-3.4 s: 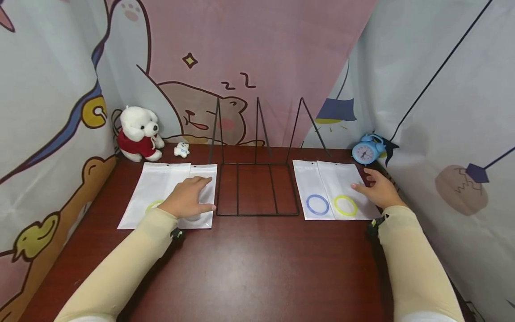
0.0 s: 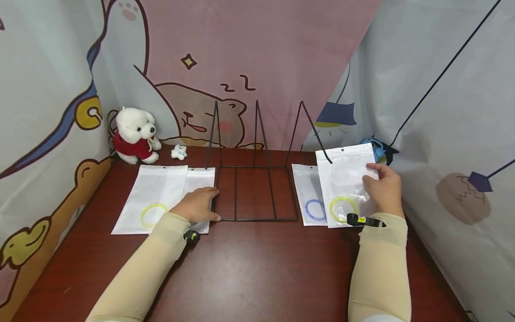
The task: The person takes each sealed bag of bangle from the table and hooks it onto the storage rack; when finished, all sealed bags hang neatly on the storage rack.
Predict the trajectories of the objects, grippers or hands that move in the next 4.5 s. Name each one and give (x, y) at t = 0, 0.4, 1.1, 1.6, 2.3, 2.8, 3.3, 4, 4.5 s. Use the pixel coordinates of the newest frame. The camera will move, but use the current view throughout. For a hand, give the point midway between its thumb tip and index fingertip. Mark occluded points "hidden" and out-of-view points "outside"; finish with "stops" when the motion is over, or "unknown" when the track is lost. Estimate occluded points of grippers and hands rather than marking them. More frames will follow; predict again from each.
white sealed bag with yellow bangle: (349, 185) (354, 180) (348, 178) (344, 181) (341, 189) (341, 188) (335, 186) (323, 182) (317, 175)
right hand: (373, 170) (378, 167) (376, 165) (369, 168) (366, 176) (365, 174) (360, 171) (349, 173) (342, 164)

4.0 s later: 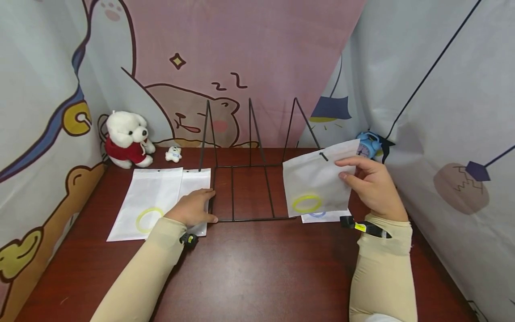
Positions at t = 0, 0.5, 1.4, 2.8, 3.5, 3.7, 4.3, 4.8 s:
white sealed bag with yellow bangle: (319, 179) (312, 171) (305, 166) (306, 162) (304, 147) (304, 144) (301, 136) (301, 134)
right hand: (345, 169) (338, 160) (325, 167) (319, 185) (322, 172) (323, 167) stops

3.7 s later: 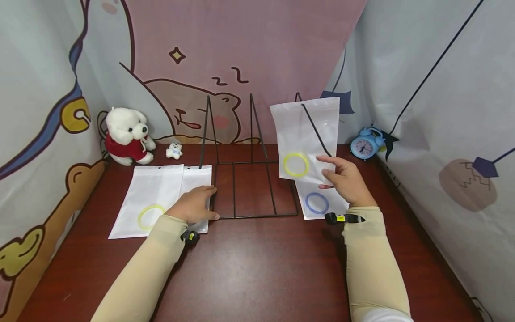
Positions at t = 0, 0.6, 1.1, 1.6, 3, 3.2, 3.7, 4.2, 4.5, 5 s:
white sealed bag with yellow bangle: (307, 140) (304, 133) (304, 131) (297, 127) stops
white sealed bag with blue bangle: (318, 192) (318, 192) (318, 192) (318, 192) (318, 192) (318, 192) (316, 189) (319, 187) (323, 186) (336, 183)
right hand: (326, 164) (327, 161) (325, 161) (331, 158) (343, 180) (343, 183) (343, 186) (345, 183) (347, 181) (355, 175)

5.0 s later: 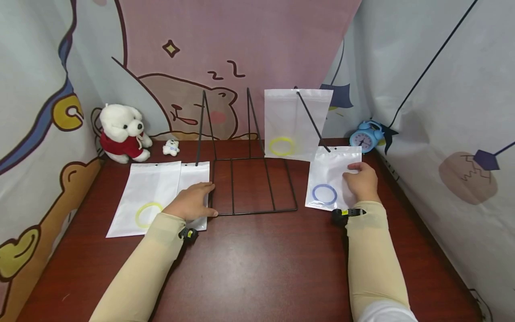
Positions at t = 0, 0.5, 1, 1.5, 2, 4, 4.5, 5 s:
white sealed bag with blue bangle: (335, 178) (345, 172) (354, 164) (360, 159) (359, 159) (288, 176) (279, 179) (278, 180)
right hand: (354, 170) (369, 163) (376, 156) (382, 153) (381, 149) (307, 161) (302, 168) (304, 172)

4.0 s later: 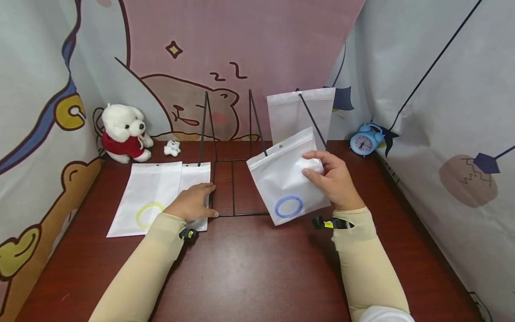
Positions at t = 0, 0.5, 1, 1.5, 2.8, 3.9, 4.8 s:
white sealed bag with blue bangle: (290, 177) (281, 180) (280, 181) (279, 177) (275, 175) (267, 176) (271, 165)
right hand: (309, 162) (304, 170) (306, 173) (304, 167) (299, 176) (297, 191) (299, 181)

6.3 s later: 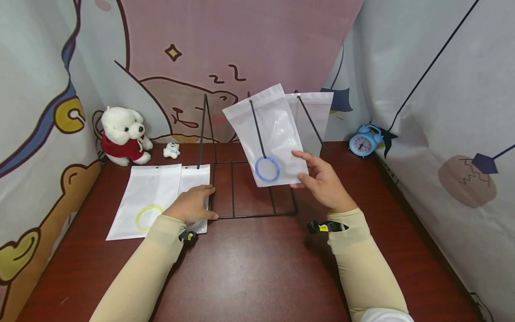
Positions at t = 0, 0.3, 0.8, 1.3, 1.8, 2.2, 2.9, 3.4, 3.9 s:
white sealed bag with blue bangle: (267, 137) (266, 134) (266, 132) (254, 131) stops
right hand: (300, 164) (299, 164) (296, 166) (293, 167) (297, 179) (303, 192) (300, 195) stops

